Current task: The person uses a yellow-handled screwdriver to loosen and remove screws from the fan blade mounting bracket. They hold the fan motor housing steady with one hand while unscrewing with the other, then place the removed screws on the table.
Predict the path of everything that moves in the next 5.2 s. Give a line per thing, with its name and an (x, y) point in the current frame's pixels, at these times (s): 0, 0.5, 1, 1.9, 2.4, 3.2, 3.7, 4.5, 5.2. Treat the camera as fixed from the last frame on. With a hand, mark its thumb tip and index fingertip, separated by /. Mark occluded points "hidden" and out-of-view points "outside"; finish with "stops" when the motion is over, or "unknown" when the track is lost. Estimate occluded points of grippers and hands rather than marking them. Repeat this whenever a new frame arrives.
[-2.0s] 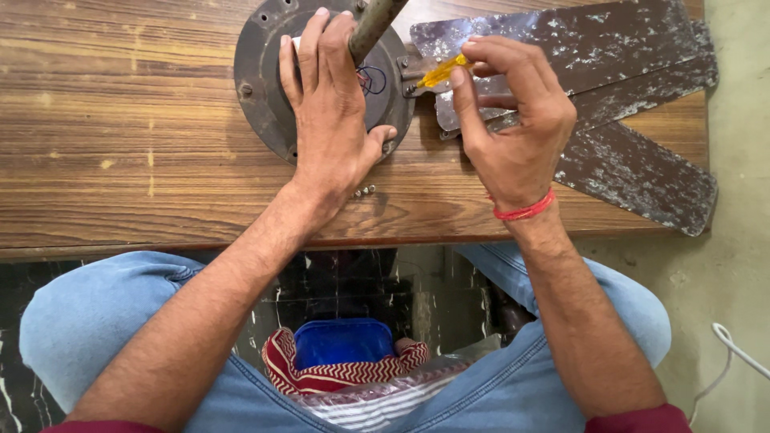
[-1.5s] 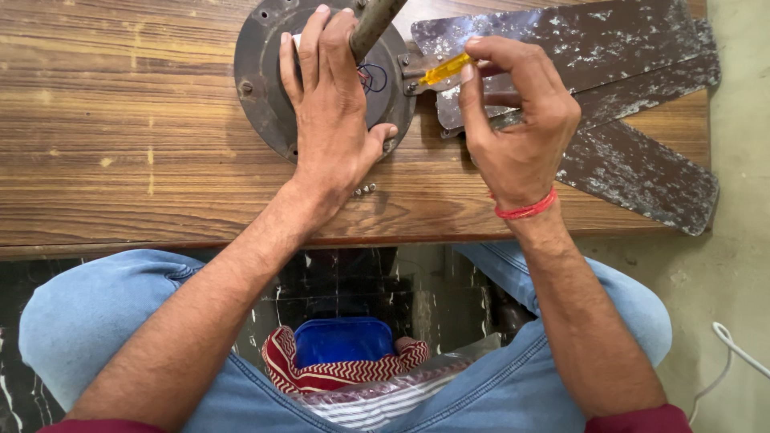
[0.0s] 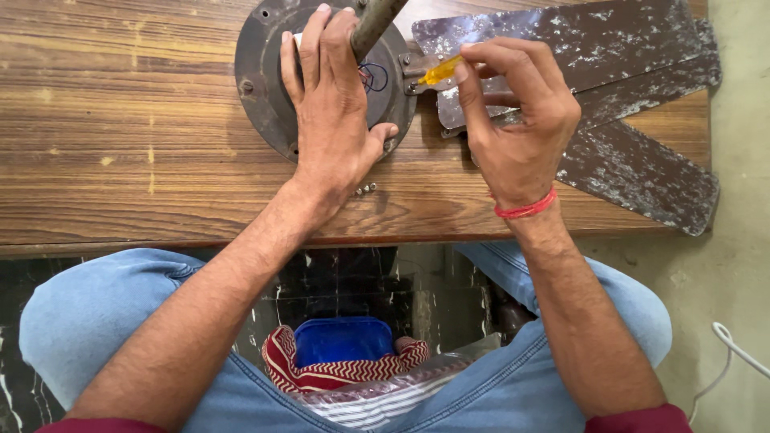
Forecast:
yellow-handled screwdriver: (442, 71) (441, 73) (445, 71) (443, 70) (441, 69) (444, 61) stops
small metal screw: (410, 88) (409, 89) (410, 88) (410, 87) (411, 86) (418, 76) stops
left hand: (396, 120)/(354, 23) (396, 118)/(354, 24) (396, 118)/(354, 23) (395, 117)/(353, 24) (397, 115)/(351, 17) (384, 105)/(348, 10) stops
right hand: (459, 67)/(465, 59) (455, 69)/(465, 53) (465, 66)/(468, 54) (460, 66)/(468, 54) (461, 62)/(469, 50) (464, 55)/(470, 31) (460, 59)/(466, 32) (461, 56)/(465, 24) (461, 56)/(464, 23)

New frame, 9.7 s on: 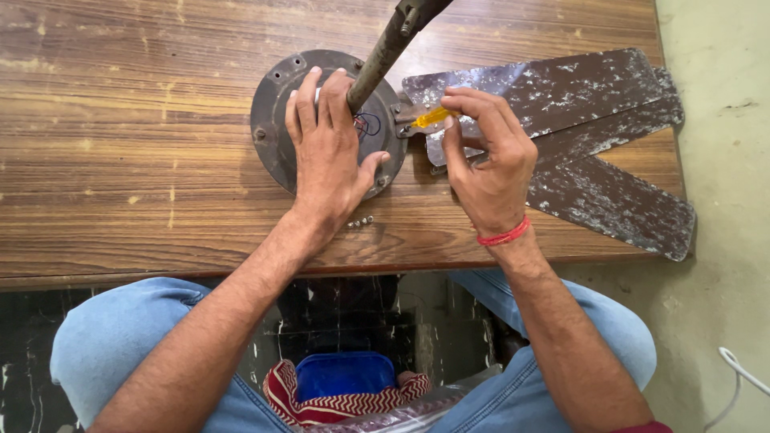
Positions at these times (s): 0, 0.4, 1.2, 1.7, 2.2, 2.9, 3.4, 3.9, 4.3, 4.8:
yellow-handled screwdriver: (430, 118) (426, 120) (429, 119) hidden hidden (444, 149) hidden hidden hidden hidden
right hand: (446, 120)/(441, 100) (440, 117)/(439, 105) (448, 118)/(441, 100) (453, 120)/(429, 115) (402, 136)/(402, 119) (420, 145)/(415, 140) (386, 228)/(388, 216) (381, 229)/(381, 213) (380, 231)/(381, 216) (381, 224)/(382, 215)

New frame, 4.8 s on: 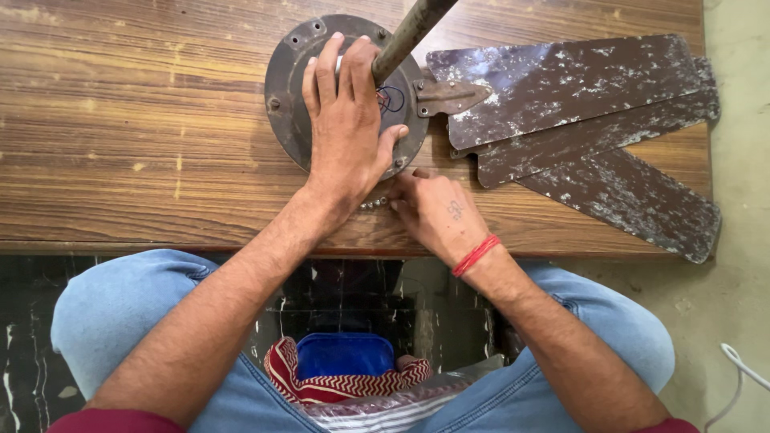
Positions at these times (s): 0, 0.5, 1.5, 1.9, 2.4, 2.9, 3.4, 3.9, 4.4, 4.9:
right hand: (396, 203)/(398, 194) (407, 193)/(417, 189) (391, 210)/(387, 190) (398, 207)/(400, 195) stops

